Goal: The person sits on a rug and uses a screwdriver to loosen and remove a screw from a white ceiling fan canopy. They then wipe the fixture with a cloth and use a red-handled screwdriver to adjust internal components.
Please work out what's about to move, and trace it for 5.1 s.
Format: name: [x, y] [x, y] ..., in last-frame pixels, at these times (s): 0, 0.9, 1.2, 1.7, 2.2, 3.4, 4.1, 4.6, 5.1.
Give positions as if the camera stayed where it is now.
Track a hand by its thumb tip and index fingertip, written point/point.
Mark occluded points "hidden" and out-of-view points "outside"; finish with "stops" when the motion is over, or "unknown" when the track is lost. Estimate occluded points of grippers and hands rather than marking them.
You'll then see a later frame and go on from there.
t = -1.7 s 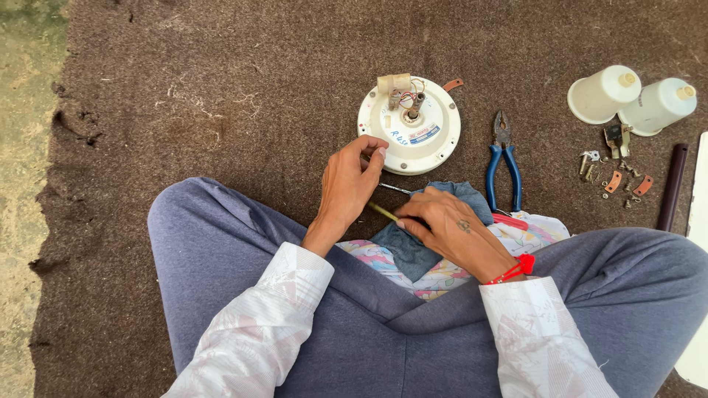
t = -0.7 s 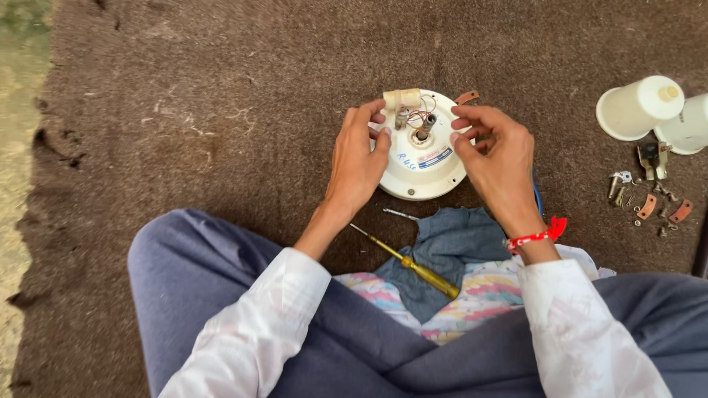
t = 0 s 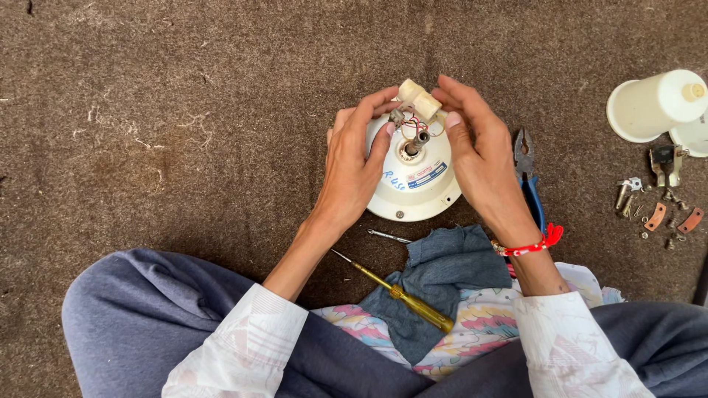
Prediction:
white ceiling fan motor housing: [410, 161] [408, 160] [406, 166] [399, 183] [399, 183] [402, 168] stops
yellow-handled screwdriver: [403, 296] [403, 296] [403, 296] [400, 277] [424, 207] [439, 221] [454, 211] [460, 204] [463, 244]
left hand: [391, 127]/[395, 88] [373, 125]/[382, 87] [365, 141]/[369, 114] [379, 281]/[390, 260] [428, 212]/[430, 187] [394, 225]/[406, 195] [382, 219]/[400, 203] [388, 221]/[398, 200] [376, 230]/[385, 219]
right hand: [449, 114]/[444, 80] [450, 121]/[456, 82] [445, 173]/[451, 166] [422, 294]/[429, 278] [430, 196]/[447, 160] [497, 189]/[457, 212] [511, 169]/[477, 209] [536, 160]/[491, 200] [436, 234]/[447, 233]

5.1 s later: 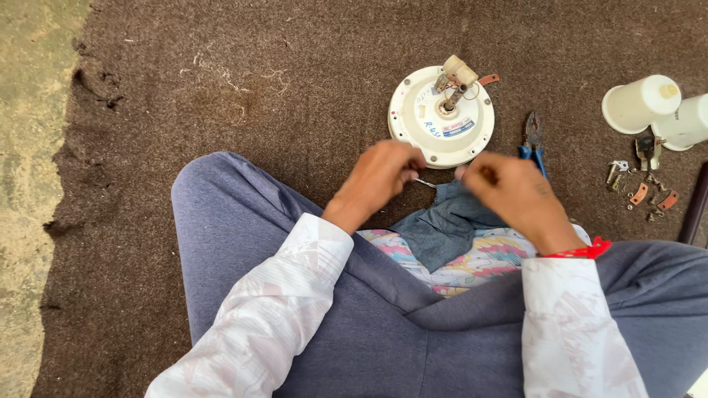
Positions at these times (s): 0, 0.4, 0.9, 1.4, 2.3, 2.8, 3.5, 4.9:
yellow-handled screwdriver: [489, 173] [487, 203] [485, 235] stops
red screwdriver handle: hidden hidden hidden hidden [501, 136] [498, 140] [533, 122] [474, 142]
green-sleeved screwdriver shaft: [428, 184] [425, 194] [430, 174] [420, 157] [414, 150] [411, 169] [380, 141] [356, 121]
left hand: [409, 174]/[419, 164] [406, 193]/[416, 182] [388, 171]/[401, 165] [377, 158]/[405, 143] [415, 161]/[438, 136] [442, 164]/[467, 143] [362, 97]/[373, 86] [321, 106]/[324, 106]
right hand: [464, 175]/[472, 178] [439, 240]/[451, 237] [451, 185]/[477, 174] [453, 175]/[460, 161] [520, 125]/[491, 127] [524, 120]/[492, 132] [557, 113]/[536, 116] [488, 130]/[485, 134]

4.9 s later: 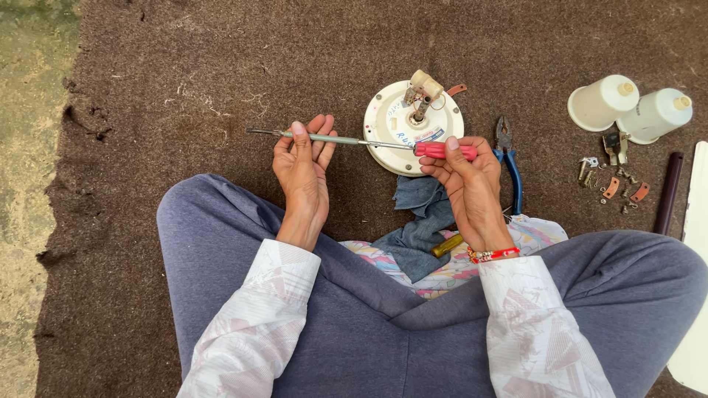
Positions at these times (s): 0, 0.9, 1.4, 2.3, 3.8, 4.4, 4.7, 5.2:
red screwdriver handle: [445, 150] [442, 151] [443, 154] [445, 163] [429, 183] [542, 116] [614, 94] [582, 94]
green-sleeved screwdriver shaft: [330, 138] [330, 136] [329, 133] [344, 144] [354, 143] [429, 139] [488, 136] [479, 140]
left hand: [295, 126]/[300, 126] [298, 123]/[301, 123] [300, 127]/[304, 123] [328, 141]/[334, 131] [355, 138]/[361, 140] [395, 155]/[416, 161] [362, 143]/[359, 137] [399, 162]/[390, 167]
right hand: [454, 138]/[453, 142] [446, 142]/[450, 144] [446, 144]/[448, 147] [448, 148]/[447, 158] [438, 157]/[429, 196] [524, 111]/[581, 94] [585, 109]/[662, 64] [551, 114]/[618, 66]

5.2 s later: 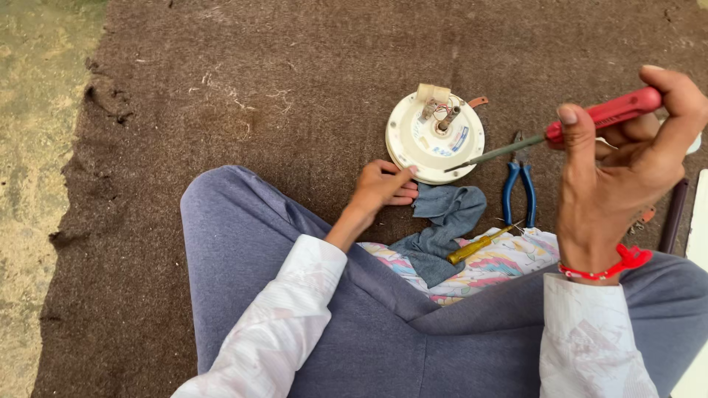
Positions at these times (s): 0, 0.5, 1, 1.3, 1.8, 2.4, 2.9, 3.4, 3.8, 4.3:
red screwdriver handle: [603, 115] [587, 115] [580, 111] [581, 111] [575, 111] [559, 105] [567, 133] [578, 143] [591, 137] hidden
left hand: [411, 168]/[401, 173] [419, 171]/[403, 172] [427, 183]/[417, 170] [427, 183]/[417, 171] [427, 184]/[417, 172] [447, 189]/[450, 165] [454, 181]/[455, 171] [448, 183]/[459, 167] [453, 180]/[461, 160] [449, 181]/[456, 161]
right hand: [572, 132]/[639, 92] [560, 131]/[614, 96] [556, 126]/[609, 88] [558, 127]/[607, 91] [546, 126]/[599, 87] [534, 117]/[578, 78] [599, 112]/[580, 121] [617, 139]/[575, 145] [614, 125]/[573, 151] [633, 128]/[603, 160]

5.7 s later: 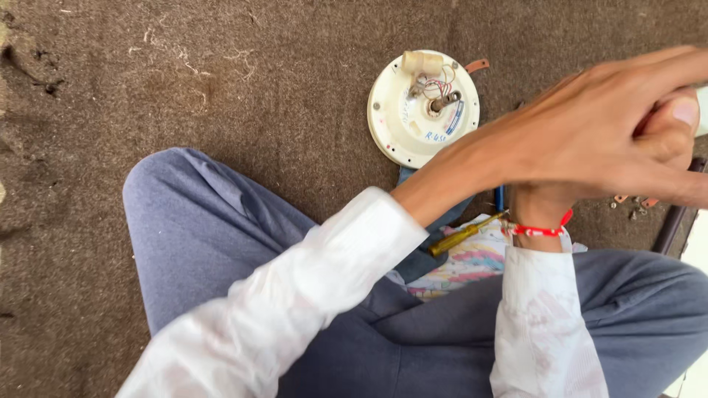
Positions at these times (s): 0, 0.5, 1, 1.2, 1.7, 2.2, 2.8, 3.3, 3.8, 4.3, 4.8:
red screwdriver handle: hidden hidden hidden hidden hidden [632, 100] [590, 121] [583, 120] [578, 113] hidden hidden
green-sleeved screwdriver shaft: hidden hidden hidden hidden hidden hidden hidden hidden [523, 133] [504, 132] [505, 130]
left hand: [701, 181]/outside [679, 159]/[650, 130] [688, 141]/[669, 113] [685, 134]/[664, 111] [700, 97]/[660, 93] [692, 109]/[659, 7] [538, 141]/[546, 120] [520, 126]/[536, 115] [512, 139]/[510, 114] [436, 161]/[466, 123] [442, 162]/[463, 131]
right hand: [659, 113]/[618, 136] [618, 113]/[586, 136] [598, 100]/[568, 126] [604, 97]/[573, 123] [565, 96]/[554, 106] [690, 77]/[656, 89] [645, 94]/[626, 88] [650, 94]/[598, 93] [632, 80]/[588, 81] [569, 108]/[601, 92] [547, 118]/[551, 96]

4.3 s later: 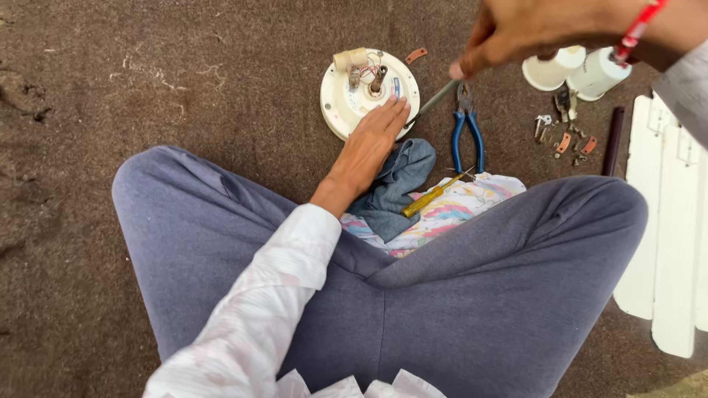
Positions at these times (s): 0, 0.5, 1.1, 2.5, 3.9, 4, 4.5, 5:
red screwdriver handle: hidden hidden hidden hidden [472, 43] [461, 57] [464, 53] [467, 50]
left hand: [389, 139]/[407, 102] [393, 139]/[407, 111] [391, 136]/[407, 111] [396, 137]/[412, 111] [422, 114]/[423, 115] stops
right hand: [475, 70]/[498, 58] [462, 80]/[463, 66] [475, 87]/[474, 64] [481, 103]/[484, 88] [456, 72]/[460, 60] [461, 79]/[463, 64] [464, 71]/[471, 60] [468, 73]/[467, 59]

